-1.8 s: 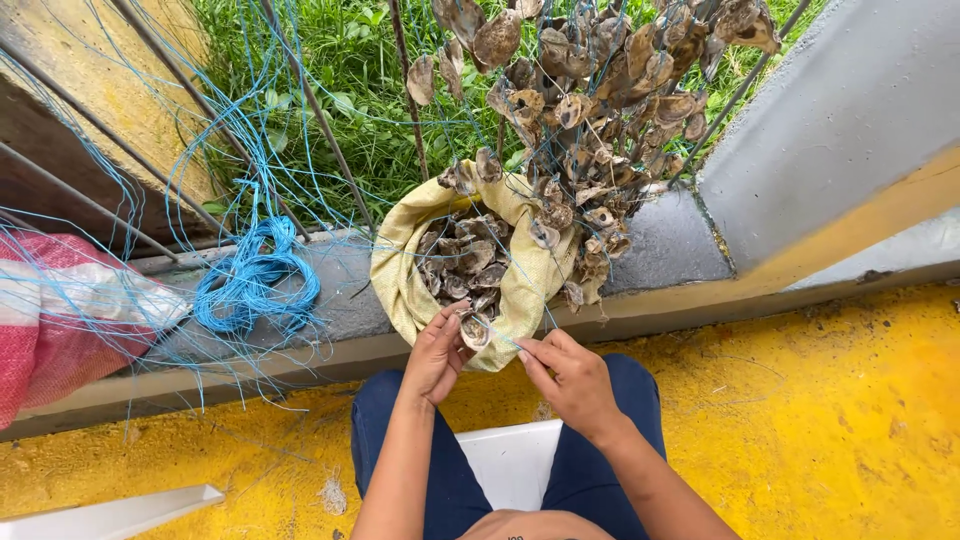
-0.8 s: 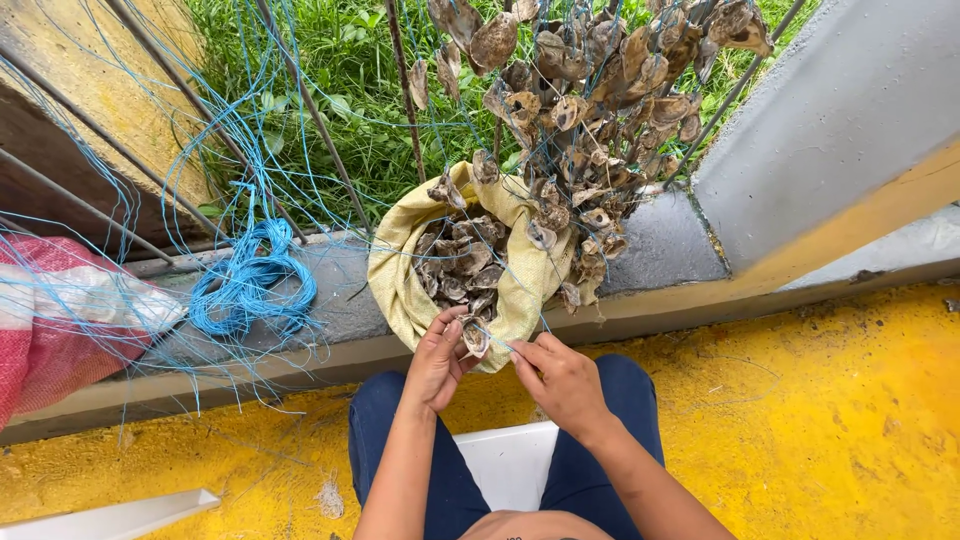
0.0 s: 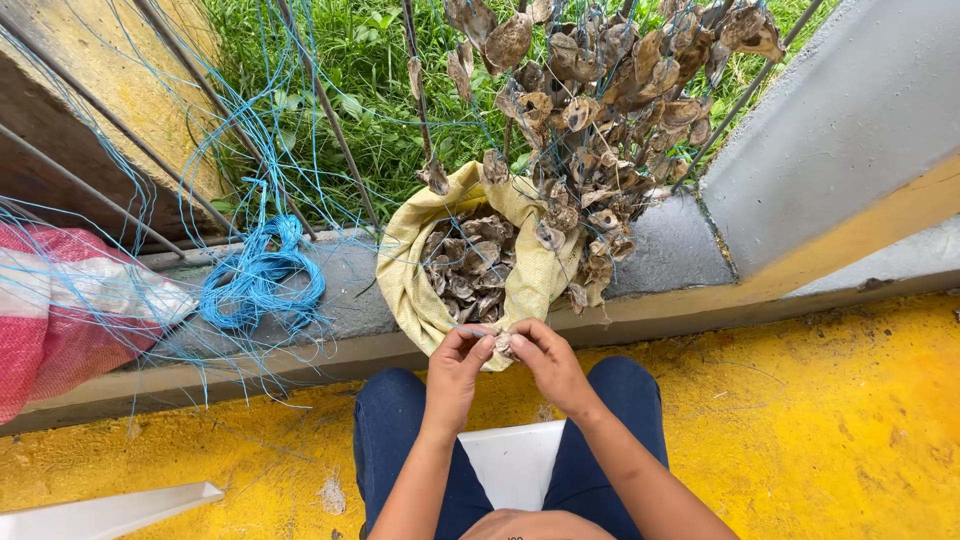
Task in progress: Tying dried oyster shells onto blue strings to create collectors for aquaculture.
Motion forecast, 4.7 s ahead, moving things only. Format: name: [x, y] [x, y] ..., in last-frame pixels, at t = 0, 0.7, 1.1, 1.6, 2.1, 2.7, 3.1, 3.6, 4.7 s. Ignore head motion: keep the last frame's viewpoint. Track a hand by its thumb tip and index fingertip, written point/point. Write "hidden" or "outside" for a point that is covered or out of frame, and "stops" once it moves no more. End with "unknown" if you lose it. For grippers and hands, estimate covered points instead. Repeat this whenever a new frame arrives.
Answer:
small pale oyster shell: [502, 343] [514, 358] [507, 348] [487, 313] [491, 310] [492, 295] [489, 289] [479, 260] [502, 310]
blue string with tied shells: [437, 186] [430, 195] [487, 214] [479, 222] [480, 219] [463, 221] [460, 214] [458, 214] [481, 220]
left hand: [489, 341]/[490, 334] [511, 379]/[514, 368] [520, 412]/[524, 413] [532, 428]/[532, 419] [487, 361]/[481, 342] [486, 296]/[485, 280] [480, 291]/[485, 277] [479, 272]/[484, 268] [487, 309]/[501, 293]
right hand: [514, 341]/[508, 342] [523, 360]/[518, 339] [519, 351]/[514, 338] [488, 312]/[482, 296] [489, 307]/[490, 303] [485, 309]/[494, 305] [498, 285]/[499, 278] [482, 286]/[485, 267] [553, 334]/[547, 336]

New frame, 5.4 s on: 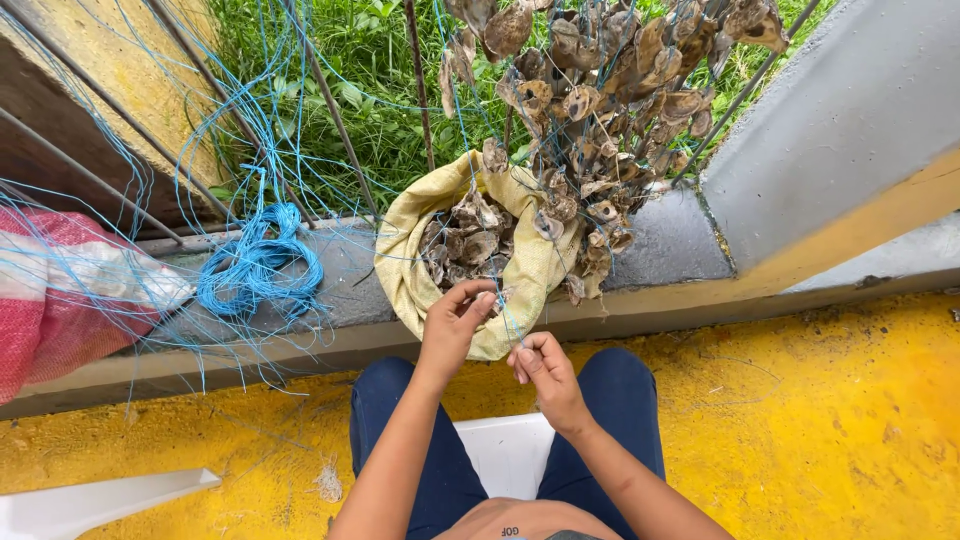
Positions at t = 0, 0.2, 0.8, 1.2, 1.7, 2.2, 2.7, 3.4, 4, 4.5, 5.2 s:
small pale oyster shell: [492, 305] [497, 303] [504, 306] [520, 280] [538, 279] [532, 274] [529, 276] [532, 278] [502, 291] [501, 289] [491, 292]
blue string with tied shells: [480, 210] [485, 206] [482, 203] [491, 174] [500, 170] [499, 156] [504, 159] [503, 161] [475, 188] [474, 185] [474, 177]
left hand: [491, 302]/[495, 293] [494, 313]/[497, 300] [499, 311]/[500, 302] [440, 287]/[444, 276] [475, 277]/[477, 262] [482, 288]/[471, 263] [462, 283]/[466, 266] [484, 308]/[471, 283] [440, 299]/[450, 293] [440, 306]/[451, 297] [450, 309]/[458, 300]
right hand: [525, 353]/[520, 356] [523, 356]/[519, 359] [502, 384]/[499, 375] [519, 363]/[518, 354] [536, 348]/[537, 342] [531, 345]/[532, 338] [528, 349]/[526, 341] [531, 350]/[531, 343] [511, 367]/[509, 358] [506, 364]/[504, 354] [500, 356]/[500, 347]

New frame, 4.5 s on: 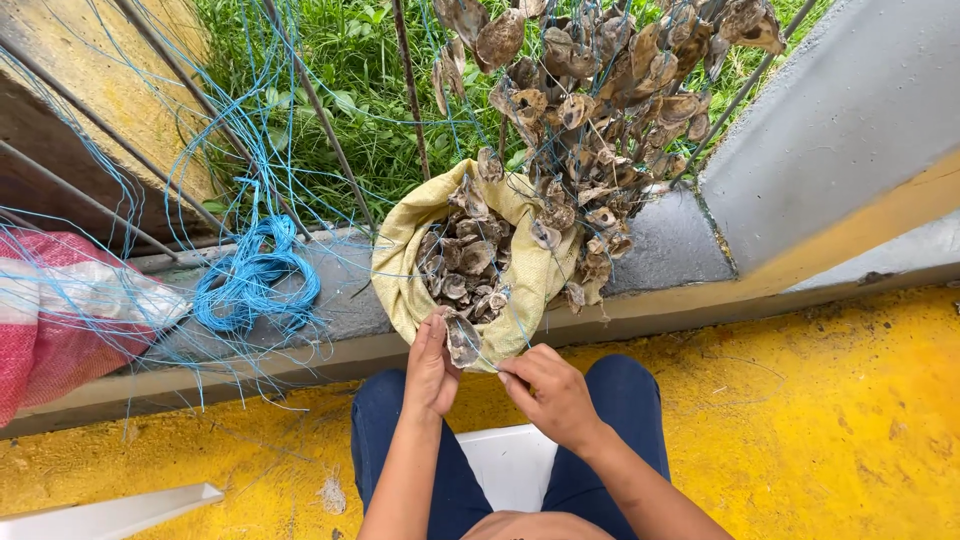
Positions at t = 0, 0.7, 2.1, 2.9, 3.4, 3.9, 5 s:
small pale oyster shell: [497, 301] [486, 305] [485, 298] [471, 305] [473, 308] [464, 309] [471, 305]
large gray oyster shell: [461, 341] [473, 342] [496, 381] [499, 367] [502, 359] [494, 362] [505, 379]
blue string with tied shells: [466, 198] [466, 190] [447, 190] [455, 212] [448, 212] [442, 215] [453, 210]
left hand: [437, 318]/[447, 309] [447, 322]/[455, 312] [489, 387]/[494, 385] [498, 365]/[496, 356] [494, 363]/[493, 353] [488, 350]/[489, 349] [486, 378]/[493, 368]
right hand: [504, 377]/[502, 367] [497, 370]/[497, 360] [511, 373]/[506, 359] [503, 375]/[506, 367] [511, 354]/[509, 344] [505, 368]/[501, 357] [508, 419]/[506, 413]

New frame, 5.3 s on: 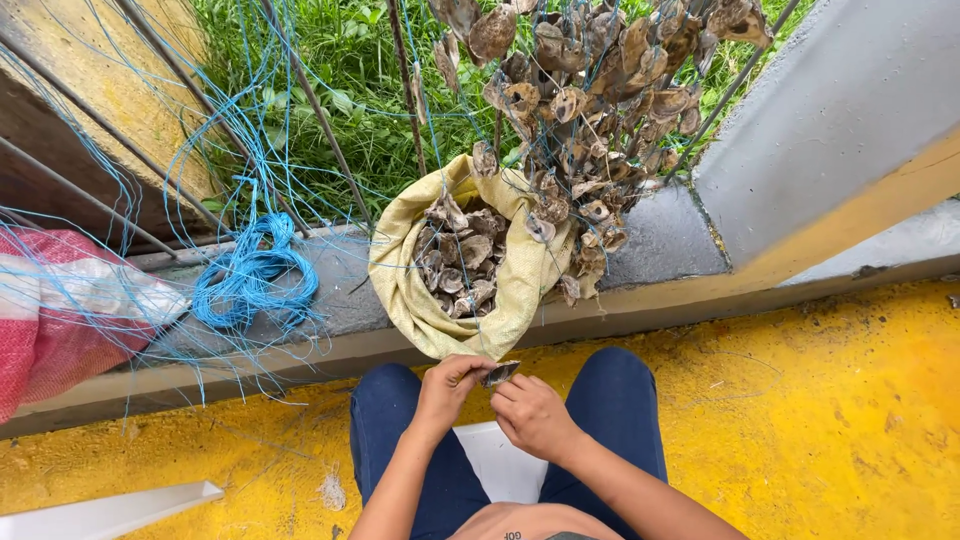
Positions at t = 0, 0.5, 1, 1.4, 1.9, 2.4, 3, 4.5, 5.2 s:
small pale oyster shell: [466, 301] [458, 305] [489, 351] [492, 328] [499, 333] [489, 328] [495, 359] [477, 299] hidden
large gray oyster shell: [499, 372] [496, 373] [507, 379] [491, 385] [505, 364] [493, 370] hidden [516, 367] [639, 311]
blue string with tied shells: [446, 208] [439, 207] [441, 187] [444, 193] [446, 194] [462, 200] [440, 204] [450, 212] [547, 171]
left hand: [484, 373]/[489, 362] [474, 386]/[484, 371] [485, 361]/[488, 349] [493, 335]/[492, 323] [496, 330]/[496, 321] [488, 329]/[495, 333] [490, 364]/[487, 345] [499, 366]/[490, 364] [480, 338]/[476, 333]
right hand: [499, 414]/[502, 409] [500, 409]/[502, 402] [494, 334]/[483, 334] [496, 346]/[498, 340] [508, 337]/[509, 326] [507, 342]/[492, 330] [508, 388]/[501, 379] [510, 403]/[507, 396] [638, 341]/[642, 338]

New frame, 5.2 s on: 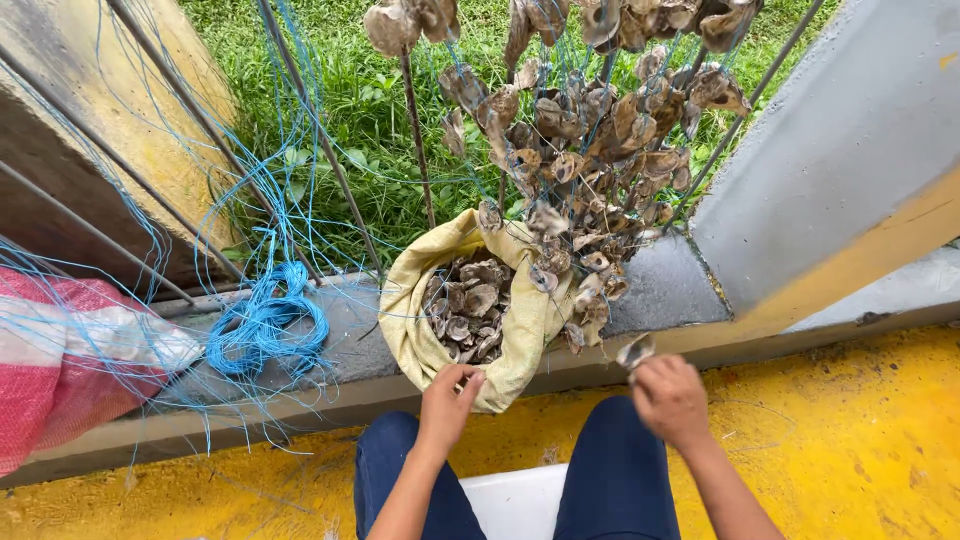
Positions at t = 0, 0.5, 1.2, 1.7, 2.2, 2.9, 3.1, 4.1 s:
large gray oyster shell: [636, 351] [588, 264] hidden hidden hidden hidden hidden hidden
blue string with tied shells: [543, 219] [524, 174] [505, 156] [505, 156] [505, 156] [505, 156] [505, 156] [516, 157]
bare blue string: hidden hidden outside [432, 25] [491, 167] [391, 198] [378, 186] [446, 209]
left hand: [482, 379]/[478, 374] [462, 361]/[460, 357] [460, 381]/[460, 378] [471, 378]/[474, 376] [480, 301]/[489, 294] [394, 304]/[409, 303] [369, 312]/[385, 308] [454, 390]/[476, 399]
right hand: [637, 381]/[640, 378] [597, 282]/[592, 272] outside [446, 63]/[450, 78] [529, 265]/[532, 253] [567, 285]/[554, 268] [590, 241]/[577, 214] [583, 198]/[589, 194]

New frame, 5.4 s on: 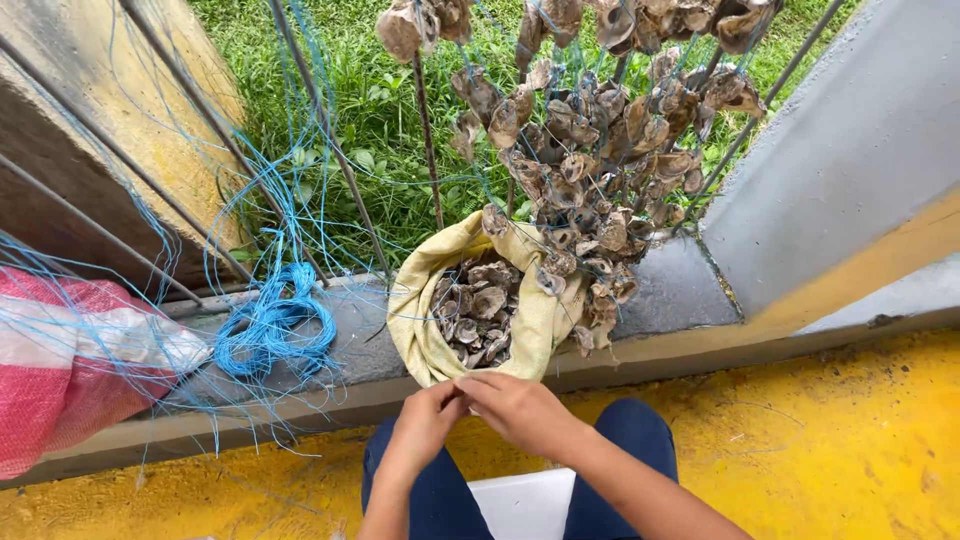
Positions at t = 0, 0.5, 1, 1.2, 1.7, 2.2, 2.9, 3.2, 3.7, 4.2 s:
small round oyster shell: hidden hidden hidden hidden [482, 332] [490, 337] [488, 349] [503, 341] [508, 290] [446, 112]
bare blue string: [578, 267] [602, 252] [628, 244] [630, 248] [632, 235] [637, 231] [646, 219] [644, 221] [497, 290] [420, 262]
left hand: [464, 398]/[464, 390] [468, 377]/[465, 375] [457, 328]/[458, 321] [473, 333]/[469, 326] [475, 335]/[472, 331] [482, 339]/[479, 332] [468, 344]/[471, 343] [430, 357]/[440, 358] [441, 481]/[440, 504] [421, 508]/[416, 528]
right hand: [485, 402]/[466, 380] [495, 379]/[494, 368] [521, 382]/[524, 378] [516, 381]/[519, 375] [502, 348]/[505, 342] [504, 348]/[508, 343] [481, 363]/[491, 341] [499, 343]/[505, 336] [502, 287]/[507, 278] [441, 99]/[452, 104]

